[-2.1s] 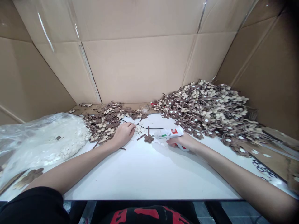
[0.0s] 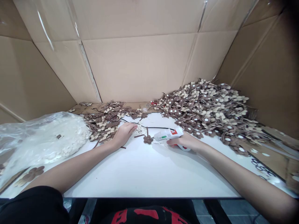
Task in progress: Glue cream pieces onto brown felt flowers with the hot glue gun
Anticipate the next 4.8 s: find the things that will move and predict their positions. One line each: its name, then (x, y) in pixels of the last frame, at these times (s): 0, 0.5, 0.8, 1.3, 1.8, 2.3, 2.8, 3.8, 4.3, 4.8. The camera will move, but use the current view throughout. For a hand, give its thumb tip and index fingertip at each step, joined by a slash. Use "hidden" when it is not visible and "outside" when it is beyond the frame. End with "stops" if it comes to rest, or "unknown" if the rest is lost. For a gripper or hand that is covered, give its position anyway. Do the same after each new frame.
small cream disc: hidden (142, 132) (142, 132) (144, 133) (146, 134) hidden hidden hidden (149, 140) (149, 141)
left hand: (136, 128)/(138, 128) (144, 132)/(144, 133) (144, 133)/(144, 132) (146, 133)/(145, 135) (147, 133)/(146, 136) (148, 136)/(148, 137) (148, 138)/(150, 139) (148, 140)/(152, 141) (146, 134)/(146, 137) (148, 140)/(148, 137)
right hand: (170, 143)/(172, 144) (170, 142)/(171, 142) (170, 141)/(172, 142) (169, 141)/(170, 141) (168, 139)/(169, 138) stops

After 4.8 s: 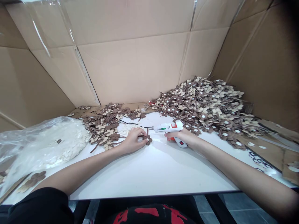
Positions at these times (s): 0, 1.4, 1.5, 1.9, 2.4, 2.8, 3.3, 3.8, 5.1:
white hot glue gun: (171, 127) (170, 128) (169, 128) (169, 128) (170, 128) (170, 128) (172, 126) (176, 122) (169, 130)
brown felt flower with stems: hidden hidden hidden hidden hidden hidden (118, 106) (146, 135) (146, 138)
left hand: (146, 140)/(147, 137) (152, 110)/(152, 96) (147, 111)/(148, 100) (125, 118)/(126, 114) (118, 117)/(116, 115) (116, 118)/(117, 113) (123, 110)/(121, 104) (148, 141)/(150, 133) (131, 139)/(131, 140)
right hand: (167, 136)/(167, 134) (166, 137)/(165, 135) (166, 137)/(165, 135) (166, 137)/(166, 136) (166, 137)/(165, 135) (166, 137)/(166, 134) (167, 134)/(168, 133) (169, 129)/(170, 130) (167, 139)/(171, 141)

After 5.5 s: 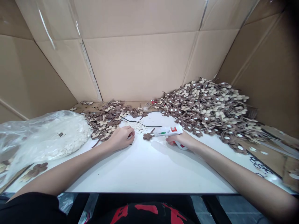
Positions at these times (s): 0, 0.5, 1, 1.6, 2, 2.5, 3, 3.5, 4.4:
small cream disc: hidden hidden hidden hidden hidden (137, 130) (139, 130) (145, 130) hidden
left hand: (132, 137)/(133, 137) (133, 135)/(135, 136) (133, 135)/(136, 135) (133, 135)/(136, 136) (133, 134)/(137, 136) (136, 133)/(138, 134) (140, 131)/(140, 133) (145, 132)/(146, 132) (145, 134)/(147, 135)
right hand: (170, 140)/(174, 142) (169, 140)/(174, 142) (168, 140)/(172, 141) (168, 140)/(172, 140) (168, 139)/(171, 140) (169, 139)/(170, 139) (168, 138)/(169, 139) (167, 138)/(165, 136) (166, 136)/(166, 134)

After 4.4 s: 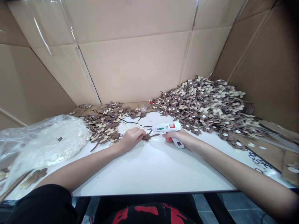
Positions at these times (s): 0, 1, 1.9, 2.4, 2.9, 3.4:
left hand: (144, 135)/(146, 135) (145, 137)/(148, 137) (144, 135)/(146, 136) (145, 138)/(147, 137) (144, 145)/(153, 141) (147, 138)/(150, 138)

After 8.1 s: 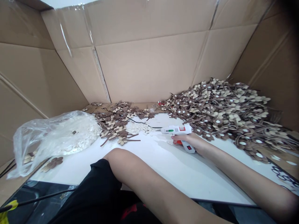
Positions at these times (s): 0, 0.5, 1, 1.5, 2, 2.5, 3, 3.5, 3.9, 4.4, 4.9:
white hot glue gun: (179, 129) (179, 130) (179, 129) (180, 128) (179, 128) (180, 128) (182, 127) (186, 124) (179, 133) (177, 134) (176, 134)
brown felt flower with stems: hidden hidden hidden hidden hidden (121, 105) (143, 110) (153, 140) stops
right hand: (173, 138)/(175, 140) (173, 137)/(175, 140) (174, 137)/(174, 137) (174, 136)/(176, 139) (174, 136)/(175, 138) (174, 136)/(175, 139) (175, 133)/(176, 135) (178, 131)/(179, 134) (176, 142)/(176, 141) stops

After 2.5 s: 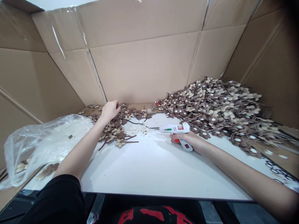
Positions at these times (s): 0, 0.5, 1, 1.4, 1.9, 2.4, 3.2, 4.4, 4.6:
white hot glue gun: (177, 128) (179, 126) (182, 124) (177, 133) (175, 134) stops
brown felt flower with stems: (118, 106) (139, 112) (151, 141) stops
left hand: (120, 107)/(119, 105) (139, 108)/(140, 105) (153, 136)/(154, 134) (137, 128)/(136, 127) (136, 126)/(136, 128) (136, 127)/(136, 128) (136, 127)/(135, 128) (148, 134)/(147, 136) (147, 133)/(146, 133)
right hand: (172, 136)/(173, 138) (173, 133)/(174, 135) (175, 131)/(176, 133) (174, 142)/(174, 141) (173, 143)/(176, 143) (172, 143)/(174, 143) stops

